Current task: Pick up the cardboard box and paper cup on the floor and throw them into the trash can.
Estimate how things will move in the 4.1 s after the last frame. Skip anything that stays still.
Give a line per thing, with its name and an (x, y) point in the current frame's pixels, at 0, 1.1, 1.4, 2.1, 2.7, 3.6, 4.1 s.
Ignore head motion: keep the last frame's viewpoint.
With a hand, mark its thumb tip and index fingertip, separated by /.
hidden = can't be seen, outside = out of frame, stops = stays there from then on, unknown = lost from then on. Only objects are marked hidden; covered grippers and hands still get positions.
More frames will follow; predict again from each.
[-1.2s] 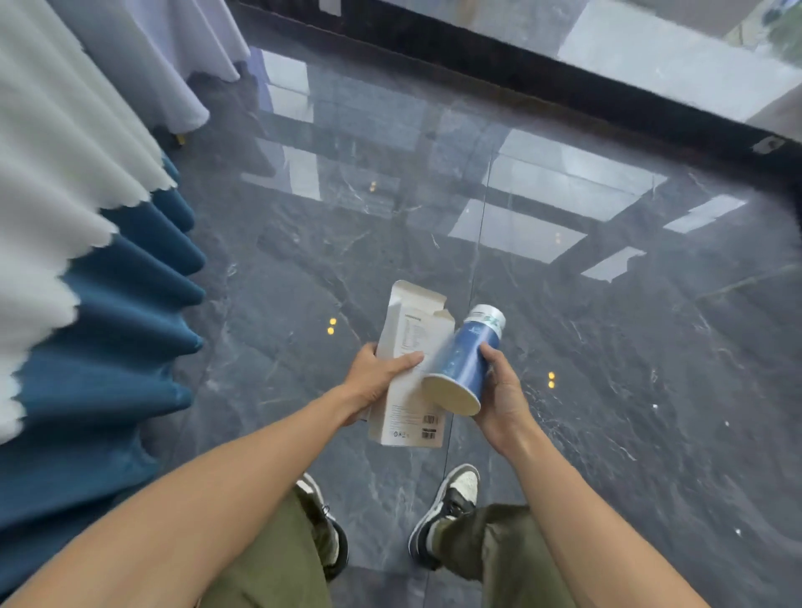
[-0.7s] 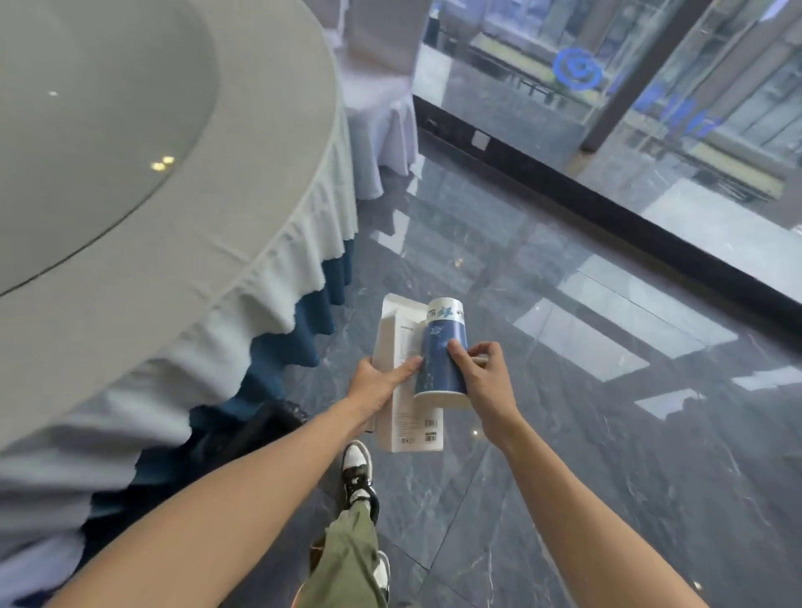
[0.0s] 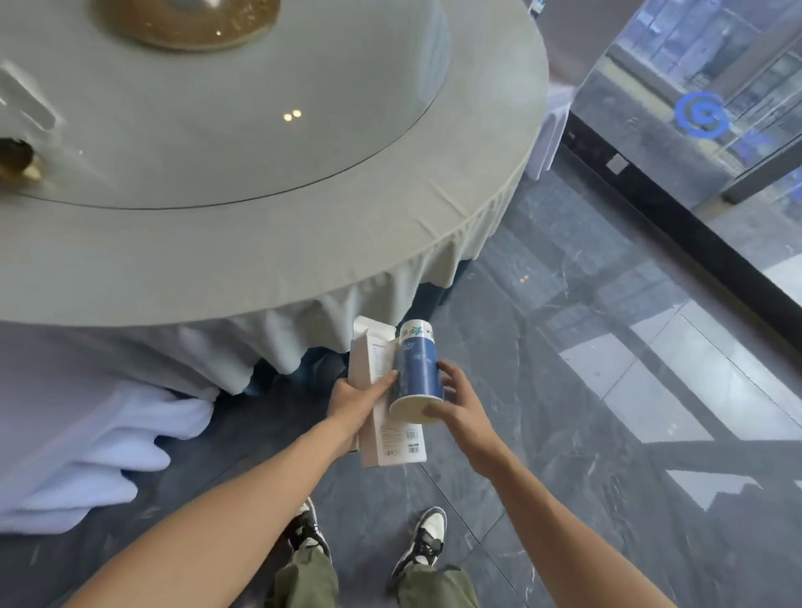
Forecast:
blue paper cup: (416, 371) (384, 395) (367, 393) stops
white printed cardboard box: (382, 395) (331, 410) (330, 409) (390, 402) (395, 384) hidden hidden
white inner box tray: hidden hidden hidden (365, 417) (358, 415) (400, 391) (391, 386)
left hand: (396, 372)/(373, 385) (330, 404)/(314, 407) (330, 403)/(314, 406) (369, 383)/(367, 405) (352, 409)/(345, 409) (388, 386)/(388, 389) (382, 391)/(379, 394)
right hand: (419, 408)/(428, 368) (396, 402)/(395, 397) (390, 405)/(387, 409) (408, 416)/(404, 423) (411, 380)/(413, 388) (417, 393)/(413, 400) (415, 386)/(409, 391)

